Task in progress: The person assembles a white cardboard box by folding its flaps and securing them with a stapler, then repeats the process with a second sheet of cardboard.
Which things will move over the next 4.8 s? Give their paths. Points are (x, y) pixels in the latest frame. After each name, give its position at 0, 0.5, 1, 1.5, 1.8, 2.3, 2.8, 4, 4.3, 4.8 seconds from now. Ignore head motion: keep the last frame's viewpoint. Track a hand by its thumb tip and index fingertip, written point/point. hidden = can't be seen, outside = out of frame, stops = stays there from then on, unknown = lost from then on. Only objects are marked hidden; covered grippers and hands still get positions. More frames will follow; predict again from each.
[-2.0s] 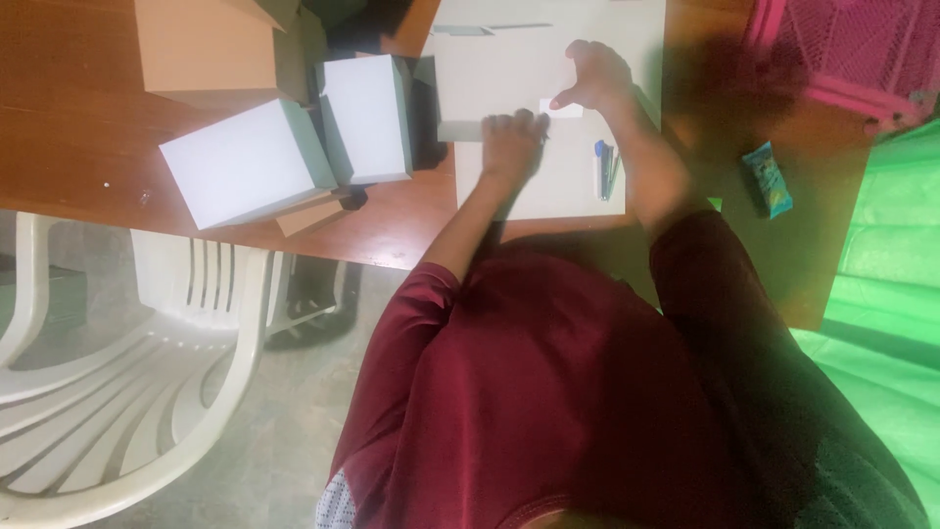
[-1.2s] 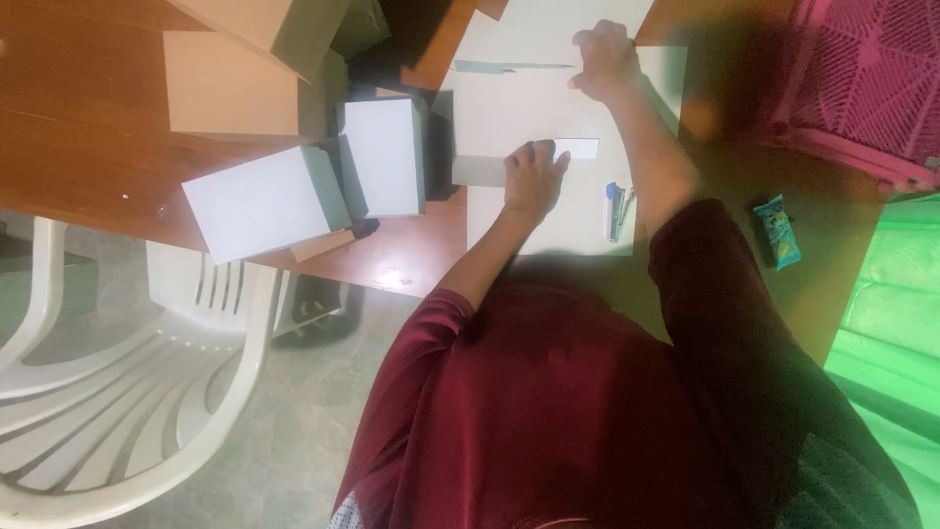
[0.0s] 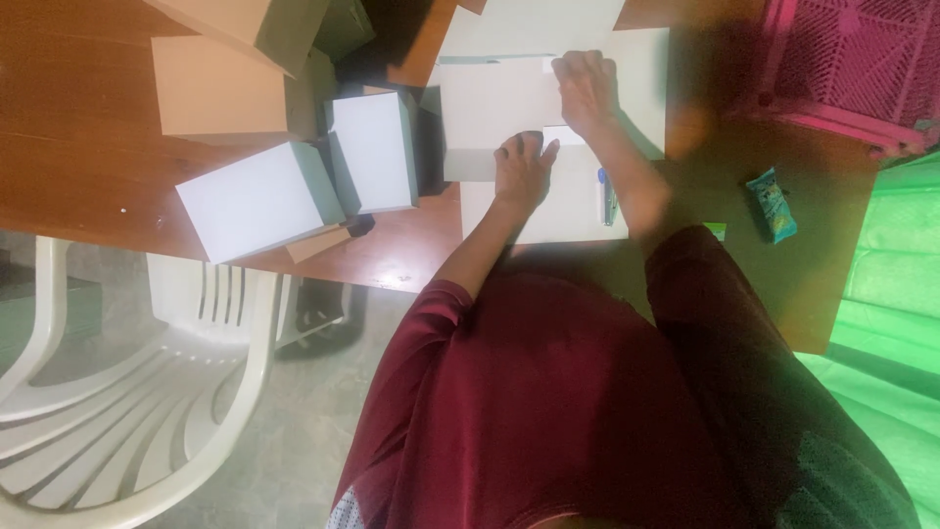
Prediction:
left hand: (543, 168)/(553, 140) (540, 173)/(552, 141) (544, 161)/(547, 138) (537, 151)/(543, 122) (532, 156)/(535, 125) (545, 160)/(544, 137) (576, 176)/(583, 141) (590, 180)/(582, 139) (588, 184)/(580, 147) (587, 188)/(579, 148)
right hand: (565, 85)/(555, 66) (569, 93)/(560, 66) (607, 99)/(590, 73) (612, 166)/(613, 130) (607, 148)/(606, 134) (601, 133)/(609, 123) (600, 136)/(616, 117) (614, 120)/(629, 83) (608, 77)/(611, 35) (608, 77)/(607, 37)

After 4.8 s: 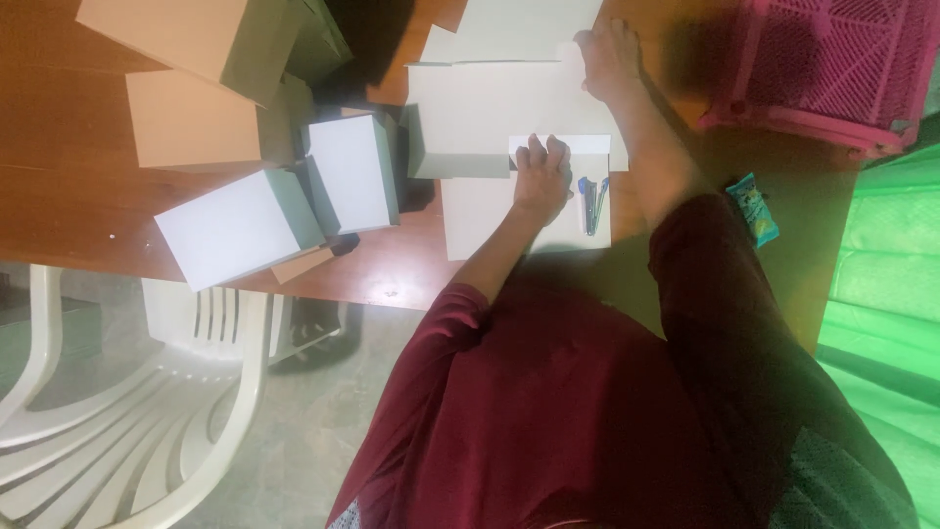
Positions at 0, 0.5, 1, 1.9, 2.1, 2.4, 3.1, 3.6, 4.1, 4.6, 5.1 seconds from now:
left hand: (570, 194)/(560, 155) (569, 193)/(561, 143) (568, 191)/(561, 142) (566, 197)/(562, 147) (567, 193)/(566, 142) (566, 191)/(563, 138) (563, 192)/(562, 140) (562, 193)/(560, 141) (564, 195)/(563, 142) (562, 193)/(561, 141) (560, 166)/(573, 119)
right hand: (585, 82)/(581, 43) (582, 85)/(575, 70) (568, 93)/(566, 58) (622, 109)/(607, 88) (622, 138)/(610, 112) (616, 169)/(613, 133) (613, 134)/(622, 114) (611, 117)/(623, 70) (612, 97)/(615, 37) (609, 91)/(609, 70) (603, 74)/(607, 57)

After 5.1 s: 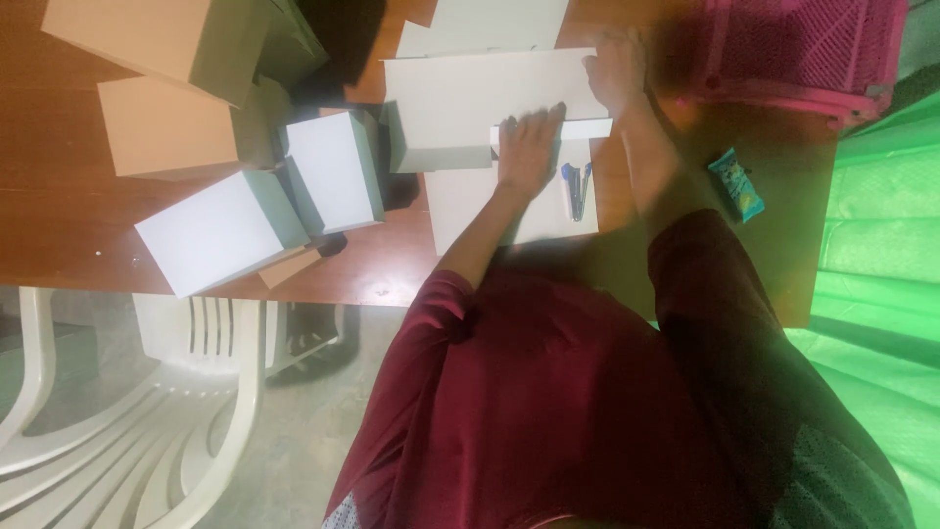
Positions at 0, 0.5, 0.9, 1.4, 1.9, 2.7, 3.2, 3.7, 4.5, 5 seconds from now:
white cardboard box blank: (498, 97) (499, 84) (510, 88) (507, 105) (505, 120) (508, 139) (508, 140) (511, 139) (510, 133) (510, 129)
left hand: (546, 154)/(557, 105) (538, 149)/(541, 145) (474, 151)/(485, 136) (509, 194)/(498, 161) (494, 212)/(482, 168) (494, 198)/(487, 184) (489, 192)/(488, 190) (484, 190)/(482, 191) (478, 172)/(472, 168) (490, 182)/(468, 163)
right hand: (586, 59)/(590, 41) (606, 42)/(614, 36) (601, 122)/(597, 120) (568, 151)/(566, 122) (530, 205)/(532, 170) (529, 207)/(532, 169) (530, 201)/(530, 171) (538, 186)/(546, 186) (538, 170)/(554, 165) (539, 167)/(552, 148)

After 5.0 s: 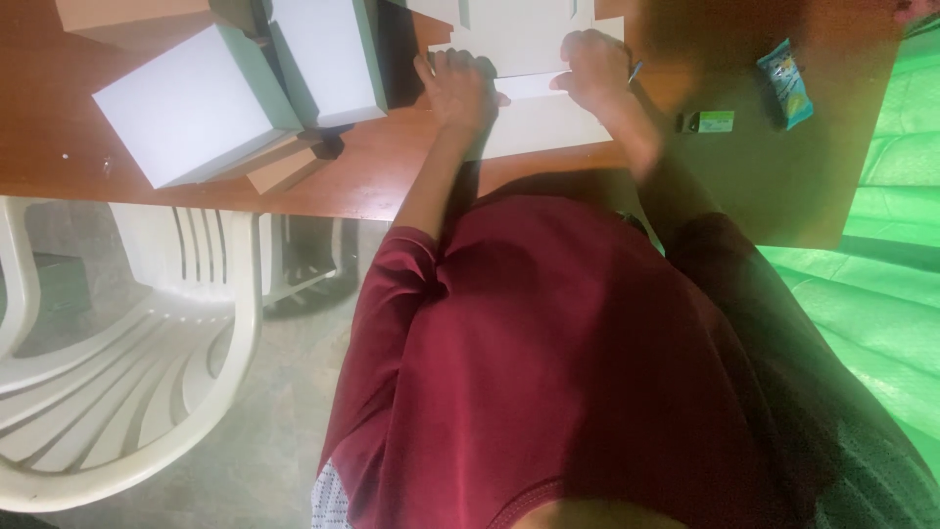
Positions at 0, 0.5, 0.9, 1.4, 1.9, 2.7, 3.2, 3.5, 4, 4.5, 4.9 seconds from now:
white cardboard box blank: (523, 35) (526, 33) (528, 37) (529, 28) (520, 17) (517, 25) (517, 5) (509, 7) outside stops
small blue and white stapler: hidden (624, 75) (631, 81) (628, 89) (626, 97) stops
left hand: (500, 98)/(476, 76) (512, 96)/(482, 70) (502, 98)/(475, 65) (469, 93)/(458, 68) (494, 96)/(503, 84) (493, 49)/(496, 41) (474, 73)/(475, 40) (480, 65)/(479, 72) (474, 53)/(462, 40) (468, 51)/outside (483, 55)/(478, 21)
right hand: (553, 83)/(569, 59) (523, 97)/(557, 54) (541, 92)/(572, 52) (570, 91)/(590, 51) (540, 116)/(533, 44) (570, 109)/(560, 89) (571, 76)/(548, 12) (564, 67)/outside (561, 15)/outside (559, 15)/outside (560, 16)/outside

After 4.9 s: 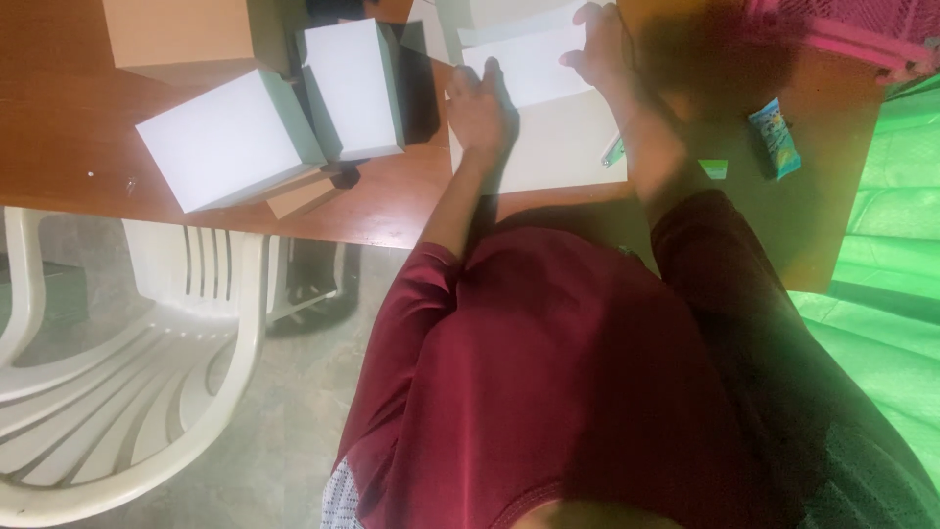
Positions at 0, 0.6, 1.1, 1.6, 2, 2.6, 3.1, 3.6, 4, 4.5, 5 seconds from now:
white cardboard box blank: (520, 40) (521, 39) (523, 41) (538, 45) (526, 41) (526, 36) (529, 26) (536, 18) (535, 20) (531, 28) (539, 22)
left hand: (494, 93)/(490, 62) (543, 135)/(532, 92) (533, 140)/(526, 96) (527, 138)/(510, 99) (523, 141)/(503, 103) (525, 136)/(498, 101) (513, 118)/(485, 81) (501, 105)/(481, 85) (492, 78)/(479, 57) (471, 65)/(472, 62) (500, 64)/(483, 17)
right hand: (566, 59)/(581, 21) (569, 66)/(572, 42) (540, 131)/(542, 92) (565, 129)/(562, 91) (570, 115)/(580, 83) (580, 106)/(587, 72) (581, 99)/(576, 57) (607, 64)/(617, 11) (599, 55)/(604, 24) (585, 67)/(596, 31) (592, 77)/(616, 94)

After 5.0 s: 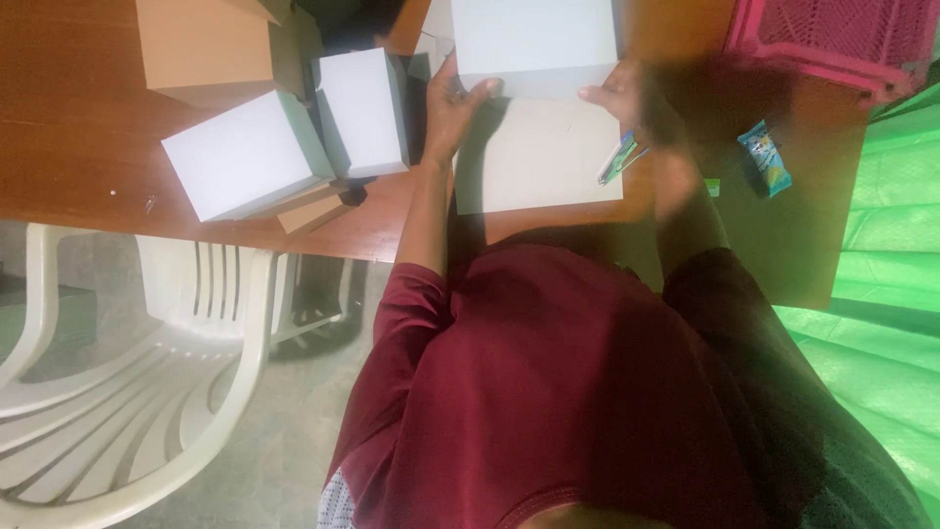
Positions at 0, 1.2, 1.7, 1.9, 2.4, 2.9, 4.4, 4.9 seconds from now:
white cardboard box blank: (535, 47) (533, 49) (535, 52) (532, 45) (543, 60) (543, 72) (539, 91) (534, 100)
left hand: (498, 84)/(482, 42) (485, 58)/(457, 31) (487, 60)/(459, 32) (488, 59)/(455, 25) (497, 56)/(461, 6) (507, 60)/(469, 41) (491, 133)/(482, 95) (518, 153)/(505, 118)
right hand: (584, 97)/(607, 113) (565, 118)/(557, 84) (558, 125)/(556, 72) (572, 102)/(597, 70) (578, 93)/(591, 82) (592, 99)/(596, 91) (589, 83)/(586, 56) (524, 184)/(535, 142)

